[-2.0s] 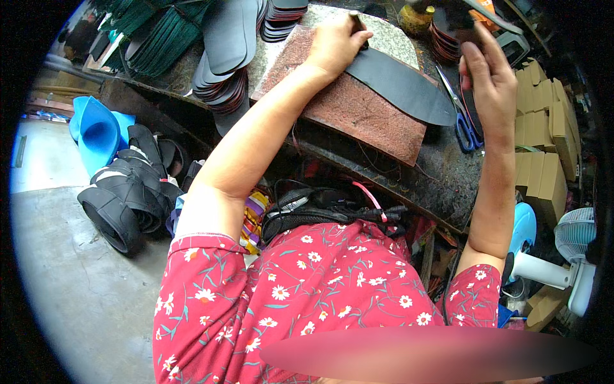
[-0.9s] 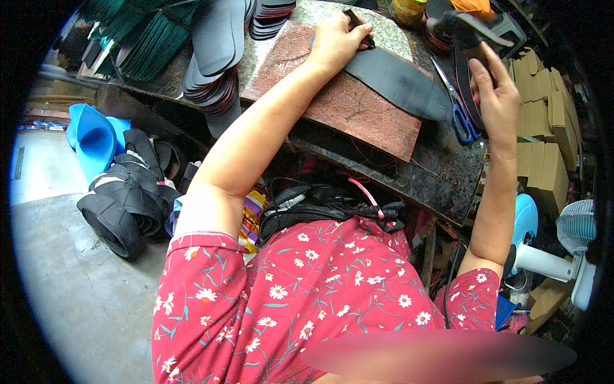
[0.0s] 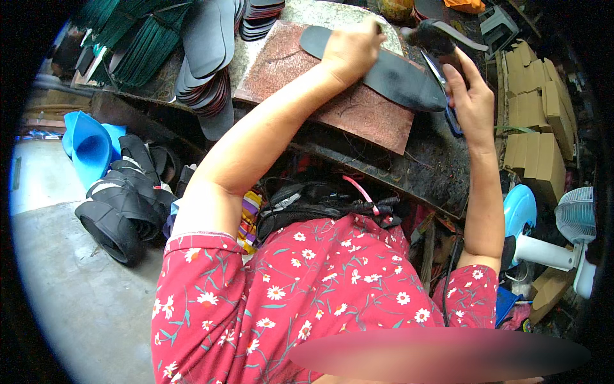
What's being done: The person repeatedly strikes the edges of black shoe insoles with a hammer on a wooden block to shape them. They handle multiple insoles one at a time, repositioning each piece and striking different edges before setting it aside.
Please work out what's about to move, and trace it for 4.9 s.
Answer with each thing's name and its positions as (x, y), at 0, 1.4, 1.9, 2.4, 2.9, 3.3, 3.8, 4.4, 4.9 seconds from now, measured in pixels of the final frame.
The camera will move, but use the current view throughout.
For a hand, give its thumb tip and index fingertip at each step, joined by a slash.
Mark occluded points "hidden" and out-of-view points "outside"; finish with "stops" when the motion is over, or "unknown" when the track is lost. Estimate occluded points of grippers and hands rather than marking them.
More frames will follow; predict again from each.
claw hammer: (443, 48) (429, 49) (429, 38) (428, 35) (454, 27) (476, 31) (463, 43) (429, 59) (429, 57)
metal punch tool: (376, 31) (329, 19) (330, 18) (363, 23) (376, 25) (357, 24) (361, 26) (353, 16) (347, 5)
left hand: (383, 35)/(373, 31) (343, 19)/(338, 19) (343, 15)/(343, 20) (368, 27)/(357, 24) (380, 36)/(370, 27) (367, 25)/(362, 26) (372, 26)/(369, 30) (366, 11)/(366, 17) outside/(346, 0)
right hand: (446, 67)/(452, 49) (436, 62)/(440, 48) (435, 53)/(440, 35) (431, 48)/(434, 32) (453, 47)/(455, 20) (485, 53)/(482, 29) (470, 64)/(468, 46) (432, 70)/(436, 57) (435, 68)/(440, 54)

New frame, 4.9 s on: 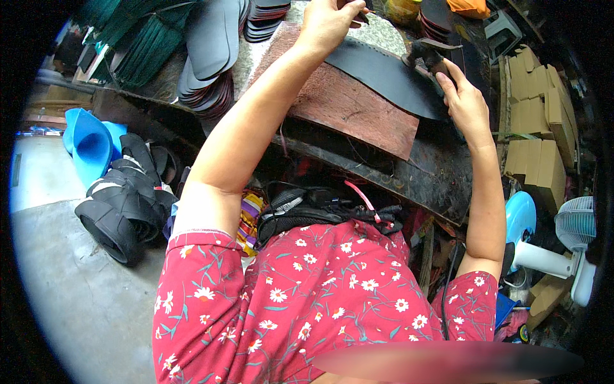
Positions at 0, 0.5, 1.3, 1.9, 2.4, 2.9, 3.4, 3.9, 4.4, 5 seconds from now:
claw hammer: (434, 63) (435, 62) (438, 69) (448, 57) (435, 68) (435, 64) (428, 37) (478, 29) (486, 32) (491, 40)
metal punch tool: (353, 9) (350, 23) (351, 22) (370, 29) (372, 29) (338, 22) (373, 25) (364, 26) (359, 26) (368, 29)
left hand: (356, 3)/(353, 3) (362, 25)/(358, 26) (359, 19)/(358, 24) (382, 34)/(372, 30) (385, 29)/(374, 28) (353, 24)/(348, 25) (375, 35)/(365, 26) (376, 32)/(362, 24) (372, 28)/(359, 26) (380, 34)/(370, 29)
right hand: (440, 74)/(445, 61) (439, 73)/(443, 64) (443, 81)/(447, 68) (450, 68)/(453, 53) (439, 81)/(444, 67) (440, 77)/(443, 67) (434, 54)/(436, 34) (473, 48)/(473, 20) (491, 57)/(490, 33) (496, 62)/(495, 38)

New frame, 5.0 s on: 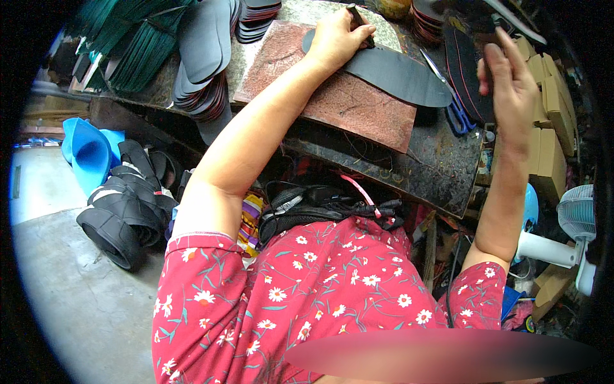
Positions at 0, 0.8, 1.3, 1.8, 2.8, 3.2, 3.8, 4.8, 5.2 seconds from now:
claw hammer: (485, 29) (427, 53) (424, 30) (490, 25) (428, 55) (440, 38) (449, 40) (461, 37) (443, 51)
metal punch tool: (361, 24) (337, 21) (372, 26) (359, 25) (344, 12) (342, 23) (351, 24) (349, 23) (366, 28)
left hand: (373, 28)/(362, 24) (349, 21)/(346, 24) (374, 35)/(365, 29) (371, 27)/(358, 17) (350, 9)/(350, 16) (358, 25)/(351, 27) (354, 20)/(354, 26) (361, 24)/(352, 23) (374, 30)/(363, 25)
right hand: (491, 51)/(489, 27) (433, 64)/(436, 52) (434, 43)/(433, 23) (483, 46)/(483, 18) (436, 66)/(439, 55) (449, 47)/(449, 35) (456, 56)/(454, 40) (469, 63)/(467, 41) (450, 69)/(453, 54)

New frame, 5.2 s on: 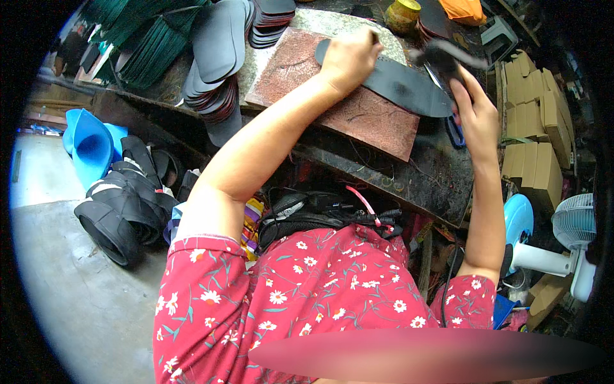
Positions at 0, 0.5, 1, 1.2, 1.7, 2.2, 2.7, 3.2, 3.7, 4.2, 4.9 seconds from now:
claw hammer: (446, 67) (449, 168) stops
metal punch tool: (374, 41) (356, 30) (345, 28) (350, 40) (333, 27) (338, 24) (339, 35) (339, 36) (344, 34) (345, 25) (337, 37)
black insole: (389, 80) (392, 82) (539, 75) (467, 76) hidden hidden hidden hidden hidden hidden hidden
small stack of black insoles: (464, 82) (464, 82) (464, 82) (464, 82) (464, 82) (466, 87) (467, 90) (460, 84) (460, 83) (495, 83) (320, 6)
left hand: (381, 44)/(371, 39) (367, 31)/(361, 30) (350, 25)/(348, 28) (360, 37)/(356, 43) (342, 24)/(338, 29) (356, 34)/(352, 37) (345, 27)/(347, 32) (344, 28)/(344, 34) (350, 28)/(351, 37) (351, 20)/(350, 28) (346, 43)/(339, 45)
right hand: (452, 84)/(455, 70) (442, 142)/(438, 109) (529, 102)/(538, 85) (464, 104)/(469, 96) (359, 57)/(343, 41) (311, 79)/(280, 63) (470, 83)/(490, 83) (449, 90)/(475, 67) (464, 80)/(476, 73) (505, 77)/(513, 59) outside

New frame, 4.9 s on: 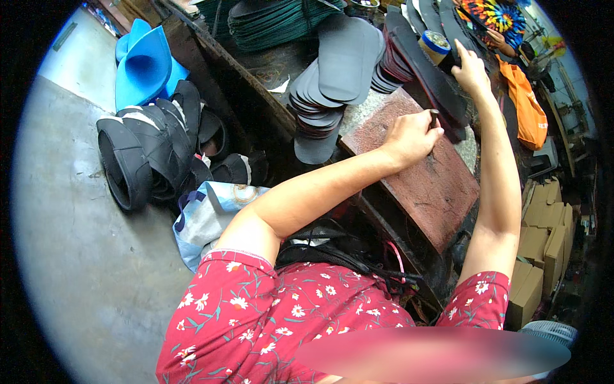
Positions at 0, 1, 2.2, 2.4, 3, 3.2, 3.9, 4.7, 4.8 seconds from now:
metal punch tool: (436, 120) hidden (438, 126) (429, 127) (421, 121) stops
small stack of black insoles: (428, 77) hidden (472, 136) stops
thick stack of black insoles: (347, 58) (345, 70) (493, 155) (516, 176) (471, 145) (474, 151) (499, 146) (502, 189) (498, 192)
left hand: (441, 130)/(432, 126) (445, 134)/(440, 132) (445, 134)/(436, 132) (440, 125)/(436, 127) (431, 119)/(428, 121) stops
right hand: (453, 62)/(453, 35) (353, 100)/(298, 79) unknown

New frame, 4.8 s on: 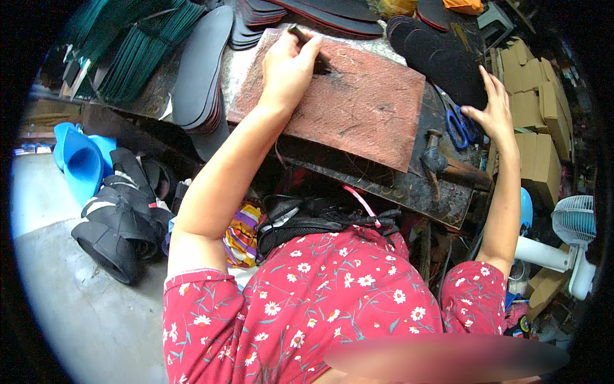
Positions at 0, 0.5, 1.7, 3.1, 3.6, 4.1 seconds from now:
metal punch tool: (309, 46) (305, 48) (283, 40) (370, 62) (314, 90) (346, 95)
black insole: hidden hidden (369, 86) (376, 97) stops
left hand: (318, 39)/(317, 40) (315, 38)/(315, 39) (291, 32)/(290, 31) (383, 79)/(370, 69) (350, 114)/(326, 97) (378, 113)/(359, 104)
right hand: (468, 106)/(481, 66) (480, 97)/(484, 76) (387, 121)/(388, 86) (384, 164)/(395, 125) (391, 168)/(389, 113) (458, 151)/(403, 87)

